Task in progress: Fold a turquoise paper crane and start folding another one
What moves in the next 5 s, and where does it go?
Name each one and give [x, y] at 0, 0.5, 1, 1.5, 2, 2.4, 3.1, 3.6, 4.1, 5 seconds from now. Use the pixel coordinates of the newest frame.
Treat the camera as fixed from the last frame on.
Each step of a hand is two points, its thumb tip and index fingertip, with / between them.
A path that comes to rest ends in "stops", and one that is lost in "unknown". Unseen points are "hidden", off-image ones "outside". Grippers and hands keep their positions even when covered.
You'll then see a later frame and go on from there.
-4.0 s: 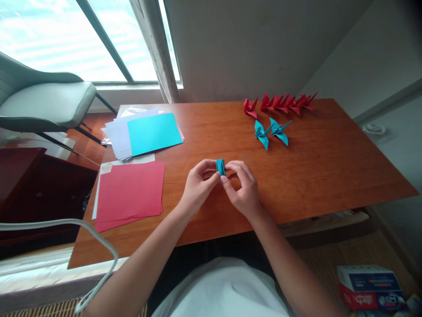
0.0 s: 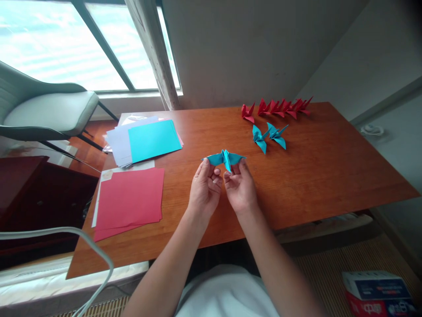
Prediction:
turquoise paper crane: [226, 158] [223, 167] [224, 165] [224, 170] [223, 169] [221, 158] [221, 160] [221, 167] [221, 163] [224, 168]
left hand: [210, 158]/[210, 164] [208, 161]/[207, 167] [207, 161]/[205, 167] [221, 175]/[215, 173] [216, 168]/[214, 179] [212, 160]/[214, 170] [211, 159]/[212, 173] [211, 165]/[208, 179] [211, 163]/[210, 176] [215, 168]/[211, 181]
right hand: [241, 159]/[237, 160] [233, 158]/[235, 168] [235, 158]/[237, 165] [235, 162]/[238, 163] [226, 165]/[228, 174] [232, 153]/[232, 166] [231, 152]/[232, 167] [231, 159]/[237, 173] [230, 156]/[233, 170] [232, 162]/[237, 173]

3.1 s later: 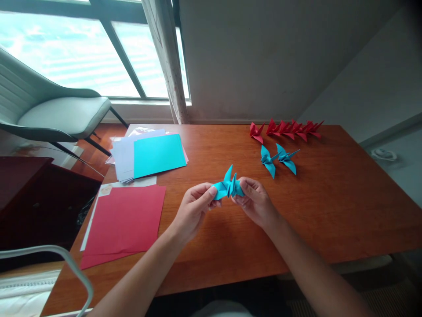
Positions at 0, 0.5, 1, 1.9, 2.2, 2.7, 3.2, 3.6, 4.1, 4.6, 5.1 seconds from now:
turquoise paper crane: [229, 188] [230, 196] [230, 191] [232, 196] [236, 207] [234, 206] [231, 192] stops
left hand: [219, 188]/[219, 201] [220, 194]/[214, 208] [219, 191]/[216, 204] [223, 196]/[217, 209] [223, 206]/[214, 219] [220, 204]/[213, 218] [217, 196]/[218, 201] [210, 198]/[220, 191] [209, 198]/[221, 193] [211, 198]/[222, 193] [212, 197]/[222, 193]
right hand: [242, 180]/[241, 195] [241, 188]/[246, 203] [240, 185]/[242, 198] [242, 191]/[245, 202] [247, 201]/[246, 208] [245, 201]/[245, 207] [239, 191]/[236, 193] [246, 192]/[238, 188] [249, 192]/[243, 189] [249, 191]/[242, 189] [247, 190]/[239, 187]

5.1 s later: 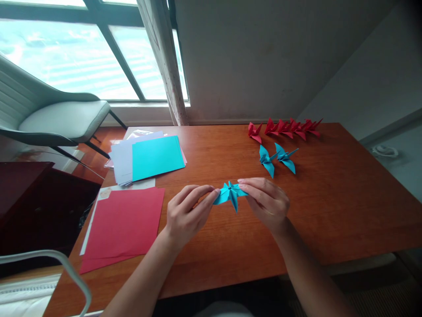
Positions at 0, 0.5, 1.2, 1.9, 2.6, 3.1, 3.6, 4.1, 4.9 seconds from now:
turquoise paper crane: [230, 193] [223, 193] [226, 180] [230, 177] [223, 182] [228, 193] [229, 196] [227, 182] [226, 195]
left hand: [210, 199]/[220, 194] [216, 191]/[212, 197] [208, 186]/[203, 181] [212, 183]/[215, 184] [203, 183]/[204, 188] [207, 185]/[206, 189] [210, 185]/[208, 189] [198, 183]/[208, 180] [206, 183]/[208, 188]
right hand: [245, 191]/[237, 188] [230, 191]/[230, 195] [245, 177]/[243, 178] [250, 173]/[246, 178] [239, 176]/[242, 182] [238, 176]/[240, 184] [239, 177]/[241, 187] [242, 172]/[244, 179] [241, 180]/[246, 190]

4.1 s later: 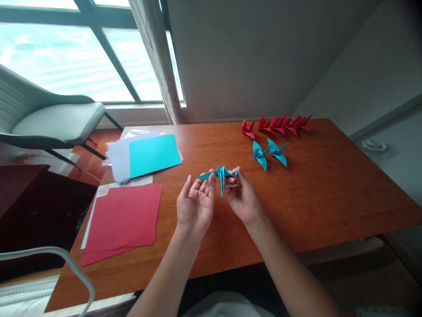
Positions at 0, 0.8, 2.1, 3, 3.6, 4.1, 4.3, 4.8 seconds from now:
turquoise paper crane: [221, 175] [220, 187] [226, 188] [214, 189] [220, 190] [220, 183] [222, 185] [222, 190]
left hand: [194, 178]/[203, 174] [202, 177]/[203, 181] [224, 200]/[220, 203] [218, 201]/[216, 200] [214, 195]/[208, 195] [201, 185]/[200, 183] stops
right hand: [235, 165]/[237, 172] [233, 172]/[238, 182] [233, 172]/[237, 172] [231, 176]/[233, 164] [230, 180]/[230, 184] [237, 177]/[231, 180] [239, 177]/[233, 184] [232, 178]/[233, 183]

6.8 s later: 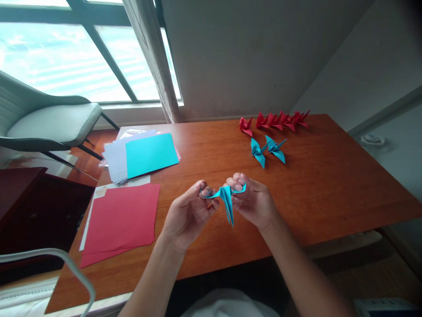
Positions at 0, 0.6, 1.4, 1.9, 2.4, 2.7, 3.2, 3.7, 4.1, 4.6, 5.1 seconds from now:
turquoise paper crane: [226, 195] [225, 195] [223, 190] [219, 189] [219, 189] [220, 190] [221, 189] [218, 188] [219, 192] [221, 188] [222, 189]
left hand: [204, 185]/[202, 188] [203, 189]/[203, 192] [218, 193]/[220, 202] [221, 193]/[219, 200] [220, 199]/[218, 205] [220, 202]/[218, 206] [218, 199]/[220, 203] [213, 197]/[215, 203] [216, 205]/[216, 211] [217, 200]/[218, 206] [215, 199]/[213, 207]
right hand: [240, 176]/[244, 185] [239, 177]/[242, 186] [238, 171]/[240, 180] [241, 182]/[231, 168] [229, 184]/[225, 181] [224, 187]/[223, 196] [222, 187]/[223, 199] [219, 186]/[218, 199] [217, 190]/[217, 191] [221, 186]/[223, 197] [223, 187]/[227, 198]

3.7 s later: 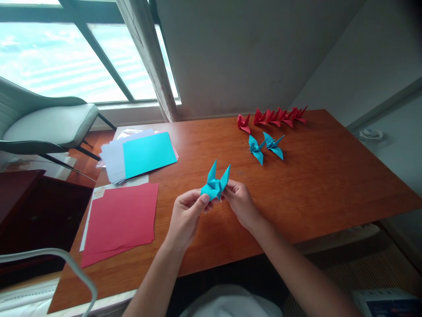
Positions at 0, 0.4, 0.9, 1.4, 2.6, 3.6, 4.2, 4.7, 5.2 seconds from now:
turquoise paper crane: [216, 186] [217, 190] [219, 186] [219, 187] [220, 184] [242, 181] [229, 186] [253, 188] [238, 190]
left hand: [210, 195]/[213, 201] [213, 202]/[214, 208] [215, 198]/[216, 203] [212, 197]/[211, 205] [214, 194]/[214, 201] [224, 199]/[226, 201] [229, 207]/[226, 206] [228, 207]/[227, 205] [222, 196]/[223, 197]
right hand: [217, 184]/[216, 197] [215, 188]/[215, 189] [218, 183]/[221, 195] [221, 184]/[225, 196] [233, 183]/[232, 182] [256, 188]/[252, 186] [241, 192]/[237, 191] [263, 186]/[260, 186] [249, 184]/[249, 188]

